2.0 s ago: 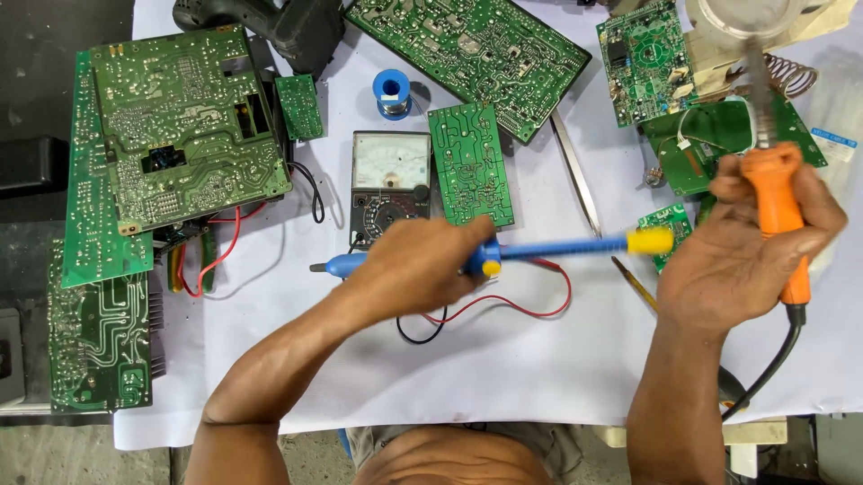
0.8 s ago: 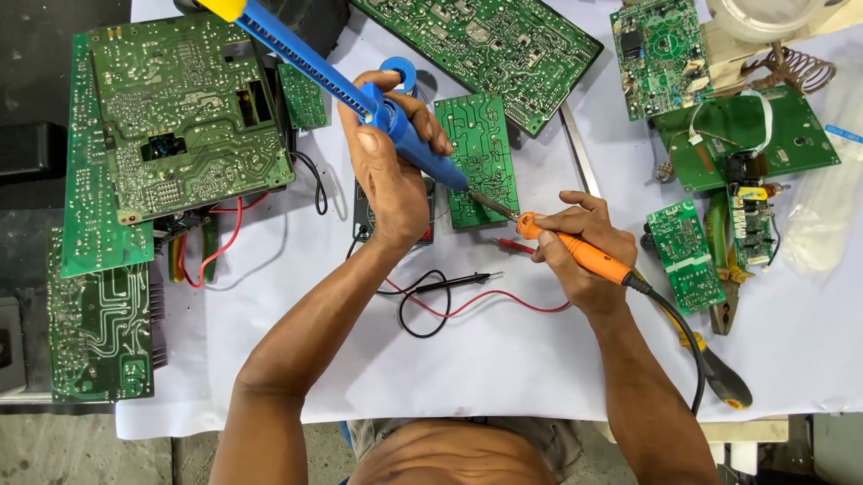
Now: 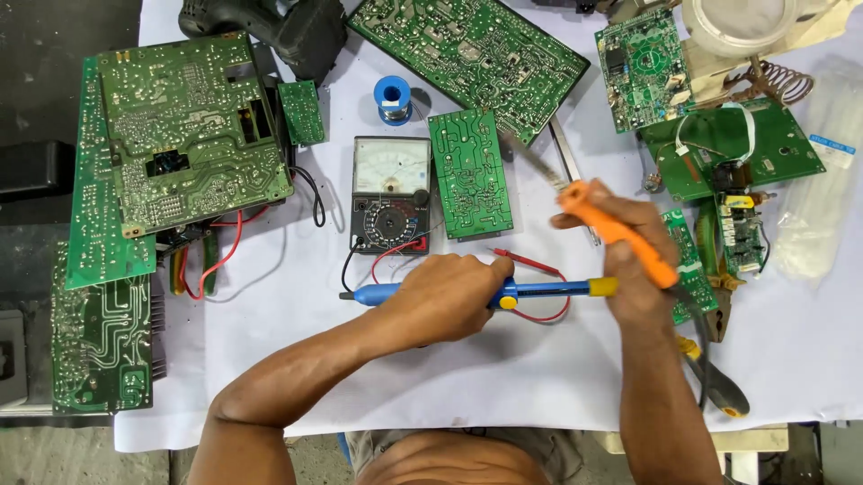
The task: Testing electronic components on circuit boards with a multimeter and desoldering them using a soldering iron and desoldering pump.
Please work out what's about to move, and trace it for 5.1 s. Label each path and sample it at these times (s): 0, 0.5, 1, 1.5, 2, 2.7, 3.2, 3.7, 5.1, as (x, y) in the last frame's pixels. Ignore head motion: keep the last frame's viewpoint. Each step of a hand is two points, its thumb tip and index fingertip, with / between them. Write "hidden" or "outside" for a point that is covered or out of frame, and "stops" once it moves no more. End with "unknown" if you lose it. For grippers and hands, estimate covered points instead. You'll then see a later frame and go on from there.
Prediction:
blue desoldering pump: (488, 292) (422, 216) (331, 103) (361, 111) (430, 169) (446, 233) (373, 112) (377, 122) (365, 104)
orange soldering iron: (607, 225) (631, 221) (549, 250) (546, 249) (689, 208) (670, 215) (564, 243) (586, 242) (562, 241)
left hand: (482, 310)/(501, 270) (422, 247)/(437, 208) (306, 109)/(350, 79) (352, 128)/(383, 95) (459, 198)/(437, 168) (447, 262)/(454, 235) (368, 129)/(391, 95) (376, 137)/(399, 107) (364, 122)/(390, 87)
right hand: (628, 242)/(592, 192) (618, 206)/(613, 186) (530, 240)/(526, 230) (527, 239)/(524, 228) (704, 232)/(710, 192) (674, 208)/(674, 191) (551, 233)/(542, 224) (578, 228)/(569, 222) (546, 231)/(539, 220)

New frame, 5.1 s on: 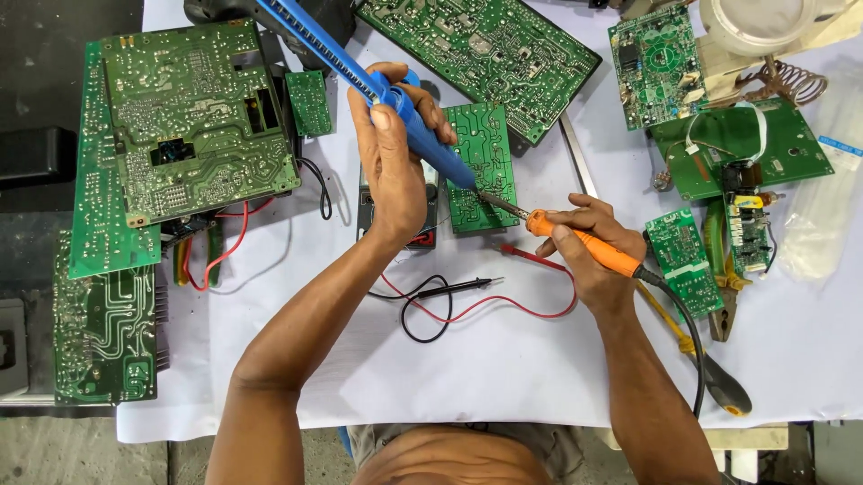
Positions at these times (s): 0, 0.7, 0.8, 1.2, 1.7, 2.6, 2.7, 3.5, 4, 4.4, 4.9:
blue desoldering pump: (380, 94) (490, 228) (500, 274) (492, 290) (421, 94) (472, 127) (498, 169) (510, 277) (388, 82) (394, 97) (411, 108)
orange soldering iron: (573, 238) (755, 198) (664, 210) (550, 236) (595, 238) (651, 223) (709, 210) (614, 229) (593, 234) stops
left hand: (380, 113)/(405, 78) (493, 258)/(494, 224) (483, 290)/(496, 272) (506, 308)/(506, 284) (412, 103)/(455, 77) (517, 153)/(498, 111) (531, 203)/(513, 166) (519, 297)/(526, 259) (375, 96)/(410, 62) (387, 102)/(407, 74) (412, 119)/(426, 84)
right hand: (558, 228)/(550, 217) (774, 238)/(776, 177) (692, 247)/(673, 183) (563, 277)/(540, 209) (582, 219)/(576, 219) (657, 221)/(657, 198) (732, 233)/(730, 187) (626, 252)/(610, 198) (577, 219)/(570, 216) stops

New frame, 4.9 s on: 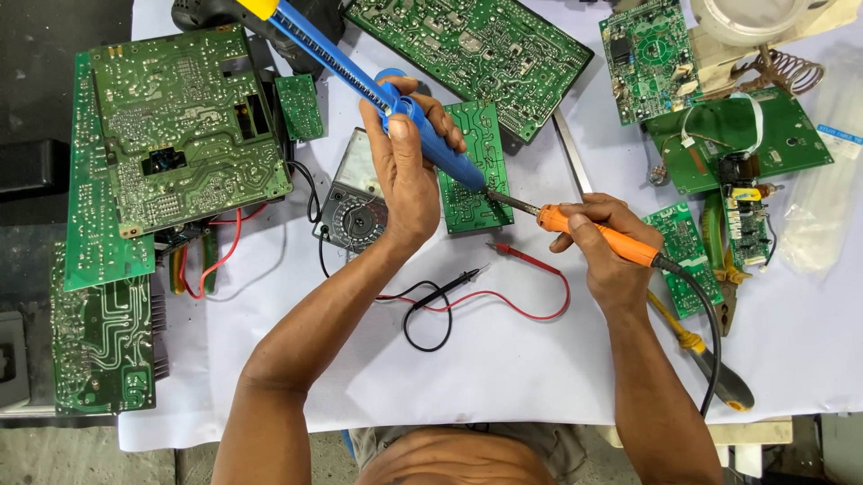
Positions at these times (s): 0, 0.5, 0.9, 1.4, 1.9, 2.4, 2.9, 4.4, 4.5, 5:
blue desoldering pump: (396, 110) (491, 213) (499, 296) (390, 101) (387, 108) (393, 121) (402, 127) (383, 109) (382, 113) (399, 126)
orange soldering iron: (589, 232) (797, 198) (570, 245) (589, 235) (585, 234) (586, 234) (587, 234) (595, 237) stops
left hand: (397, 122)/(412, 86) (508, 243)/(491, 204) (518, 317)/(520, 293) (392, 115)/(411, 58) (382, 119)/(399, 84) (401, 138)/(409, 96) (409, 146)/(412, 97) (365, 115)/(400, 91) (373, 124)/(396, 91) (400, 141)/(413, 103)
right hand: (576, 216)/(566, 207) (817, 242)/(822, 176) (590, 279)/(557, 220) (569, 223)/(565, 213) (568, 224)/(564, 215) (568, 224)/(565, 217) (569, 224)/(563, 217) (577, 223)/(570, 213) stops

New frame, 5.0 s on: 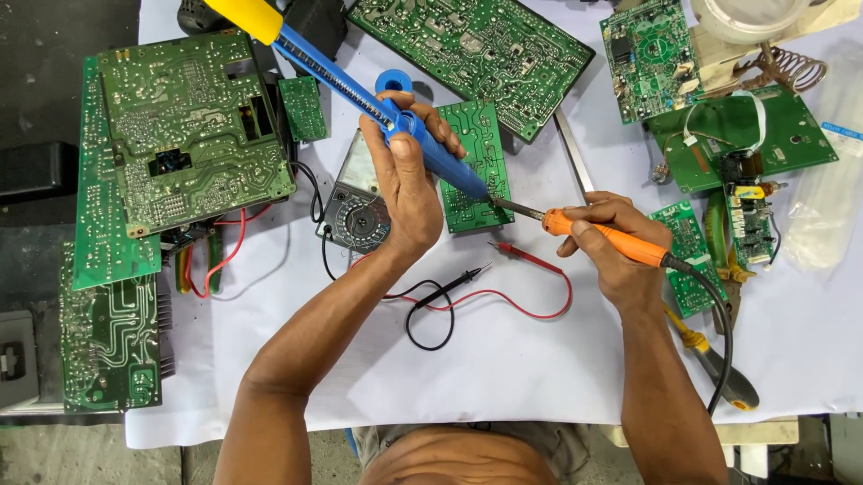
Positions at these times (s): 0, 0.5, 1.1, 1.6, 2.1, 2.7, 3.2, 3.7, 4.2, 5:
blue desoldering pump: (398, 124) (500, 229) (499, 287) (503, 282) (353, 96) (385, 130) (510, 279) (473, 261) (345, 104) (448, 186)
orange soldering iron: (596, 234) (780, 190) (566, 231) (607, 216) (554, 239) (556, 240) (707, 202) (681, 202) (550, 243) (720, 201)
left hand: (398, 138)/(411, 101) (503, 260)/(504, 215) (512, 305)/(521, 270) (508, 304)/(516, 261) (339, 111)/(376, 80) (391, 145)/(397, 98) (498, 293)/(498, 266) (457, 276)/(472, 261) (332, 121)/(363, 84) (491, 222)/(459, 179)
right hand: (577, 223)/(571, 213) (810, 238)/(805, 169) (578, 261)/(551, 203) (626, 232)/(598, 181) (538, 232)/(533, 217) (538, 233)/(531, 219) (749, 241)/(725, 175) (690, 222)/(693, 171) (532, 240)/(530, 222) (739, 235)/(741, 179)

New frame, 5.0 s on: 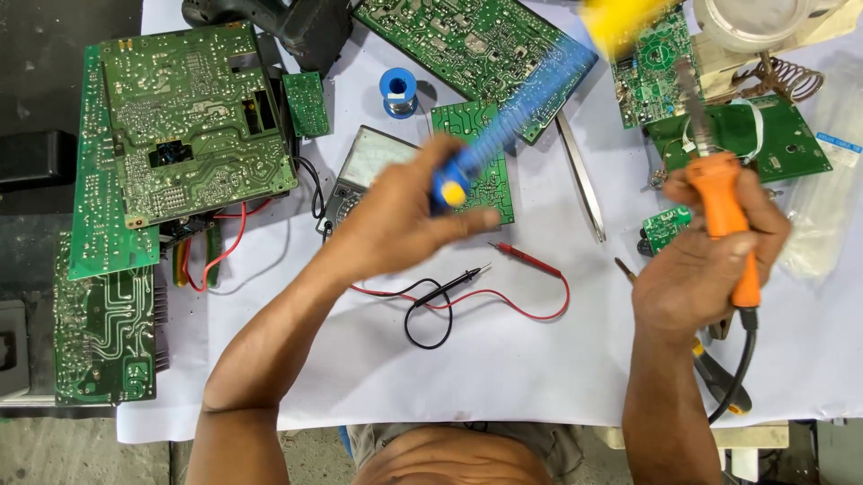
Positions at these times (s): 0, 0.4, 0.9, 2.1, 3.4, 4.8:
blue desoldering pump: (453, 183) (482, 297) (383, 130) (396, 148) (361, 109) (473, 286)
orange soldering iron: (721, 206) (538, 251) (580, 232) (695, 217) (558, 244) (558, 225)
left hand: (494, 221)/(464, 177) (507, 304)/(510, 286) (437, 139)/(425, 118) (456, 160)/(423, 132) (351, 117)/(378, 92) (481, 305)/(493, 262)
right hand: (739, 240)/(742, 185) (543, 283)/(520, 225) (567, 229)/(564, 208) (706, 246)/(719, 195) (539, 236)/(537, 223) (563, 243)/(551, 193)

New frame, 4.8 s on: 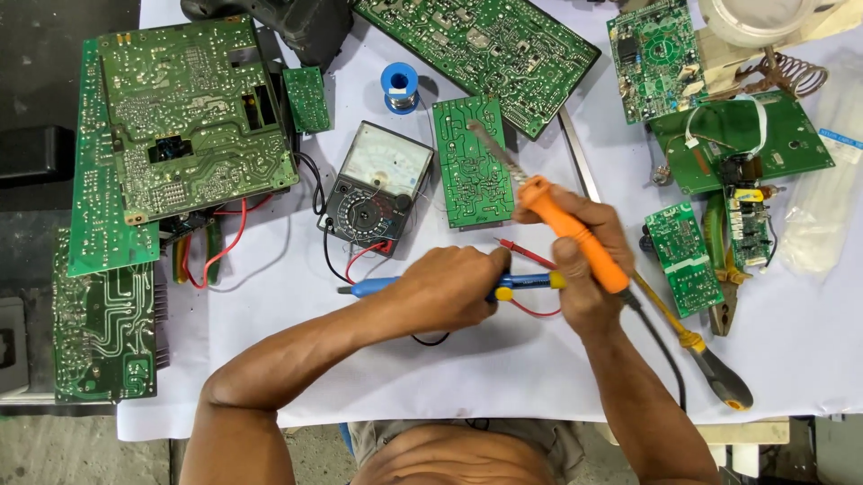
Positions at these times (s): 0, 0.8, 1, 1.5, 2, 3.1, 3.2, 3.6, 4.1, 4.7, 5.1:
blue desoldering pump: (475, 284) (354, 114) (366, 126) (361, 137) (470, 300) (435, 106) (443, 116) (418, 136) (488, 293) (406, 106) (438, 98)
orange soldering iron: (561, 222) (555, 243) (557, 243) (674, 222) (538, 269) (588, 239) (589, 240) (731, 217) (560, 242) (596, 237) (596, 237)
left hand: (483, 303)/(494, 260) (348, 128)/(369, 98) (371, 139)/(382, 104) (408, 146)/(377, 99) (502, 307)/(502, 278) (436, 116)/(451, 90) (451, 123)/(457, 94) (480, 148)/(446, 107) (508, 307)/(516, 287) (404, 91)/(431, 88) (437, 104)/(453, 72)
right hand: (566, 240)/(553, 190) (537, 240)/(534, 222) (538, 239)/(535, 223) (671, 220)/(687, 193) (525, 289)/(516, 245) (573, 231)/(571, 222) (573, 231)/(571, 220) (736, 230)/(748, 199) (575, 282)/(548, 212) (579, 224)/(575, 218) (582, 224)/(577, 220)

